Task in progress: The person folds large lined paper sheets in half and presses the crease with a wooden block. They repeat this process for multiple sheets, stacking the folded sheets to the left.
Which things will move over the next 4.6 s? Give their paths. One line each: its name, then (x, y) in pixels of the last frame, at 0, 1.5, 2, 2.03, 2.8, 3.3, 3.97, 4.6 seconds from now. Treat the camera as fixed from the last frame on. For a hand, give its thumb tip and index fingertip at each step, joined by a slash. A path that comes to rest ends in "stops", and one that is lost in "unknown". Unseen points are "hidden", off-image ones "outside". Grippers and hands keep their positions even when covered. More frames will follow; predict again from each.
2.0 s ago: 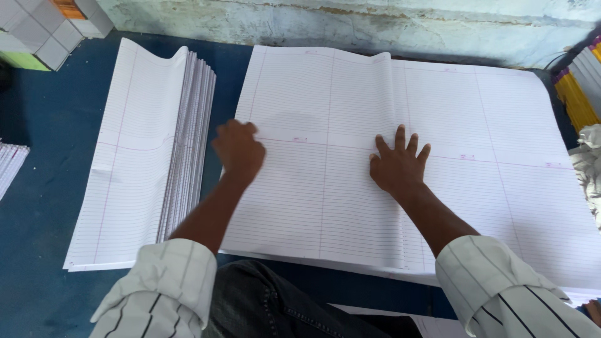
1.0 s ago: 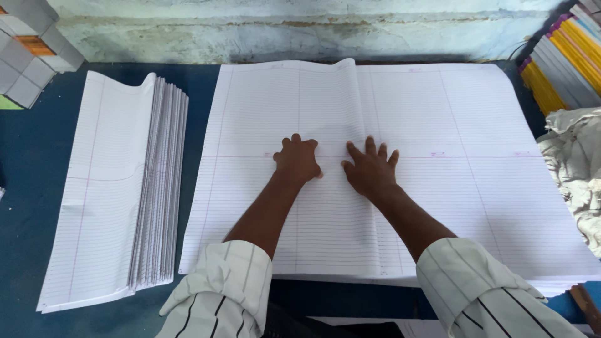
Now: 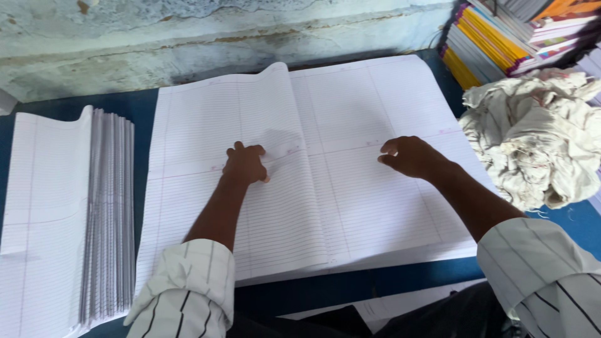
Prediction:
brown wooden block: hidden (526, 266) (539, 245) (540, 241) (457, 173) (360, 160) (306, 178) (312, 175)
right hand: (381, 159)/(387, 153) (508, 254)/(512, 243) (521, 241)/(523, 228) (522, 237)/(525, 225) (447, 171)/(433, 156) (361, 161)/(346, 143) (310, 178)/(293, 165) (316, 177)/(299, 165)

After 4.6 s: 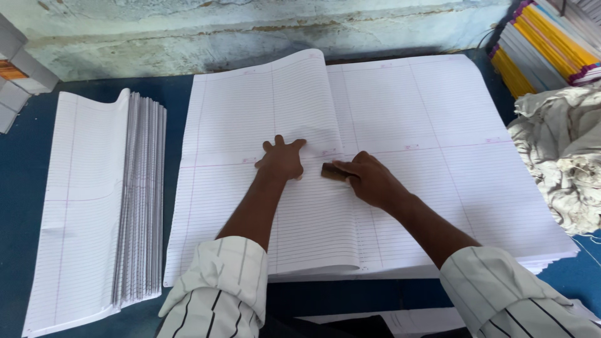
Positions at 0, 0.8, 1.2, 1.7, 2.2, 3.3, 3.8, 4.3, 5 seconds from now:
brown wooden block: (352, 177) (351, 147) (349, 134) (347, 121) (346, 102) (343, 82) (345, 88) (346, 110) (348, 138)
left hand: (297, 178)/(304, 142) (297, 182)/(301, 143) (298, 182)/(301, 144) (298, 183)/(302, 145) (299, 182)/(302, 145) (295, 184)/(299, 147) (296, 184)/(299, 147) (297, 185)/(301, 147) (294, 180)/(292, 148)
right hand: (350, 177)/(333, 164) (347, 148)/(335, 135) (343, 136)/(332, 122) (341, 122)/(332, 107) (339, 104)/(334, 89) (333, 82)/(332, 65) (338, 90)/(333, 74) (339, 112)/(331, 96) (342, 140)/(331, 125)

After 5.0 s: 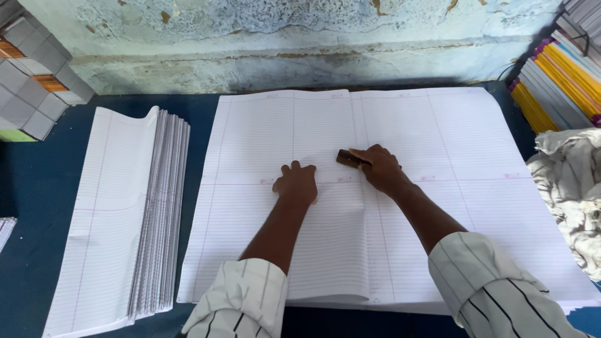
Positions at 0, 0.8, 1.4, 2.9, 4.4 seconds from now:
brown wooden block: (367, 163) (371, 191) (378, 213) (393, 280) (452, 203)
left hand: (312, 202)/(311, 170) (310, 197)/(305, 179) (315, 200)/(306, 179) (315, 199)/(306, 179) (248, 194)/(239, 185)
right hand: (362, 165)/(351, 150) (367, 194)/(352, 178) (373, 216)/(355, 201) (390, 285)/(370, 278) (377, 178)/(386, 172)

